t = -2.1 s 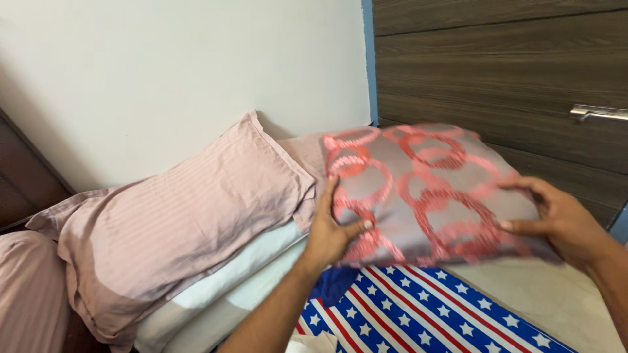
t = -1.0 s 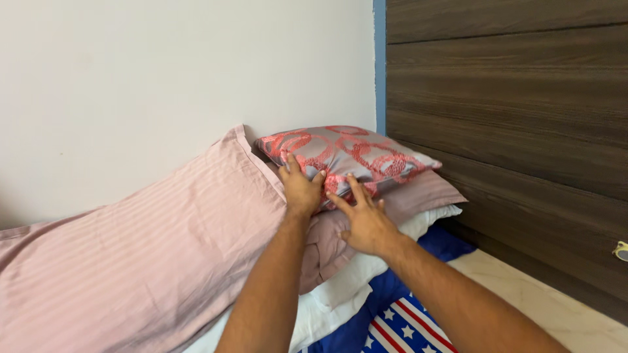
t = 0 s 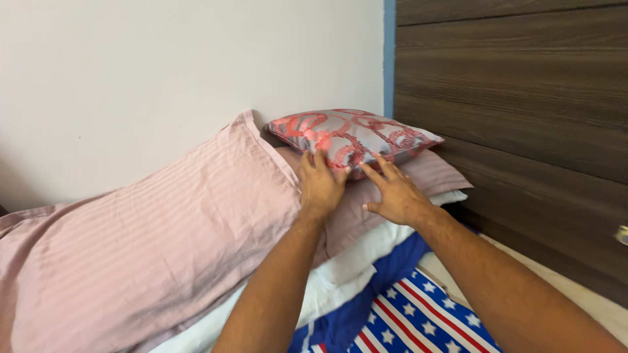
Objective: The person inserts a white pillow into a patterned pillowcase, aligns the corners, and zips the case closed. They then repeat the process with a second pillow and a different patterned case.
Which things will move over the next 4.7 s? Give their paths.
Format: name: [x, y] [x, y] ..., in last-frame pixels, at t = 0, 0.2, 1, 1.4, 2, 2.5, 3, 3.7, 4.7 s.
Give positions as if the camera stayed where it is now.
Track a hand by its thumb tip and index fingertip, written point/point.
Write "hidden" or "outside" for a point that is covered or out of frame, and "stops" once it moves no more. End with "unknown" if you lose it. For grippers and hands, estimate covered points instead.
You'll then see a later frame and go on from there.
gray cushion with red ring pattern: [351, 137] [355, 155] stops
left hand: [348, 171]/[320, 148] [359, 197]/[335, 168] outside outside unknown
right hand: [365, 210]/[363, 164] [388, 216]/[388, 164] outside outside unknown

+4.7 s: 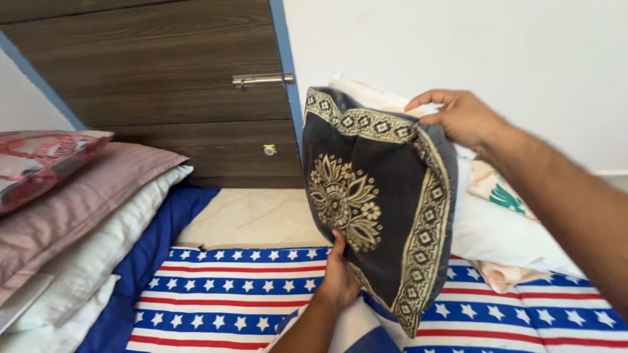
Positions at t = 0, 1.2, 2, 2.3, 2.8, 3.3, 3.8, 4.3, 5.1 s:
white square pillow insert: [392, 110] [199, 249] [126, 310] stops
black cushion cover with gold pattern: [375, 201] [213, 297] [222, 288] [204, 286] [182, 279] [164, 288] [175, 271] [123, 248] [201, 285]
left hand: [335, 228]/[369, 229] [171, 314]/[162, 315] [163, 318]/[146, 323] [128, 299]/[114, 295] [90, 224]/[97, 218] [158, 221]/[148, 204] [141, 262]/[137, 230] [23, 198]/[32, 179] [140, 293]/[126, 295]
right hand: [415, 123]/[407, 109] [272, 260]/[262, 260] [285, 242]/[284, 242] [267, 232]/[263, 221] [250, 229]/[250, 243] [184, 250]/[186, 207] [218, 202]/[219, 201] [196, 231]/[190, 231] [234, 294]/[241, 306]

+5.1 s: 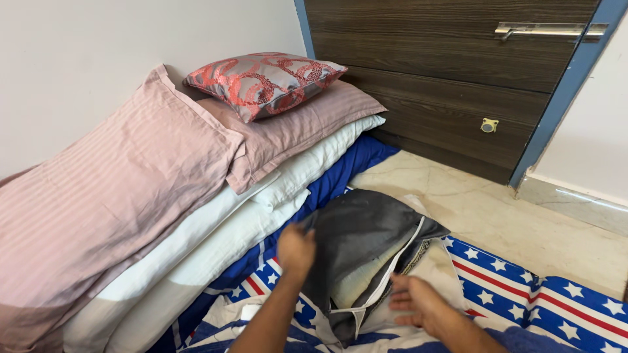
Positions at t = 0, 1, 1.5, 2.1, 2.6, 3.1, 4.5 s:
white square pillow insert: [417, 270] [417, 270] [383, 283] [454, 242] [501, 202] [405, 273] [422, 292]
black cushion cover with gold pattern: [365, 250] [354, 246] [355, 238] [347, 237] [347, 249] [310, 240] [334, 232]
left hand: [312, 231]/[301, 227] [300, 258]/[271, 254] [361, 290]/[347, 268] [335, 282]/[340, 276] [370, 295]/[366, 286] [342, 247]/[360, 253] [370, 260]/[369, 255]
right hand: [393, 275]/[392, 289] [418, 260]/[432, 248] [412, 264]/[414, 255] [494, 229]/[512, 214] [559, 208]/[581, 190] [467, 261]/[474, 246] [416, 258]/[421, 241]

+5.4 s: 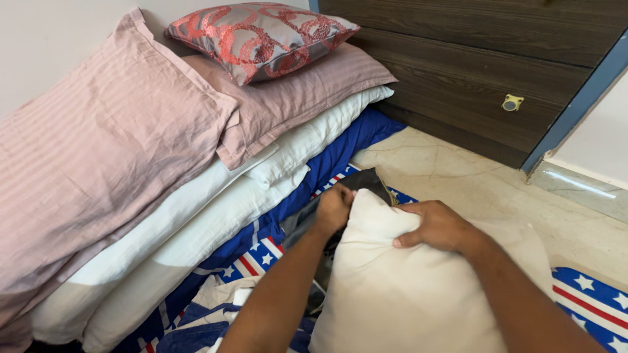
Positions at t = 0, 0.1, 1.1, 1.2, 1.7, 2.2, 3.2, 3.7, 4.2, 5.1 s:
white square pillow insert: [427, 289] [421, 287] [421, 308] [422, 303] [420, 287] [423, 286] [423, 286] [423, 286] [423, 286] [448, 268]
black cushion cover with gold pattern: [339, 201] [351, 192] [340, 212] [340, 208] [341, 205] [353, 203] [355, 206] [360, 205] [356, 208] [367, 199]
left hand: [356, 191]/[348, 196] [348, 186]/[342, 189] [375, 230]/[368, 217] [371, 235]/[366, 221] [357, 233]/[356, 225] [355, 234]/[355, 229] [344, 249]/[345, 243] [343, 249]/[341, 242] [326, 265]/[322, 266] [331, 234]/[328, 231]
right hand: [393, 246]/[393, 215] [386, 246]/[384, 213] [386, 228]/[391, 219] [389, 224]/[394, 216] [409, 214]/[411, 208] [424, 208]/[428, 206] [413, 216]/[422, 213] [419, 213]/[428, 212] [408, 219]/[408, 205] [369, 271]/[357, 235]

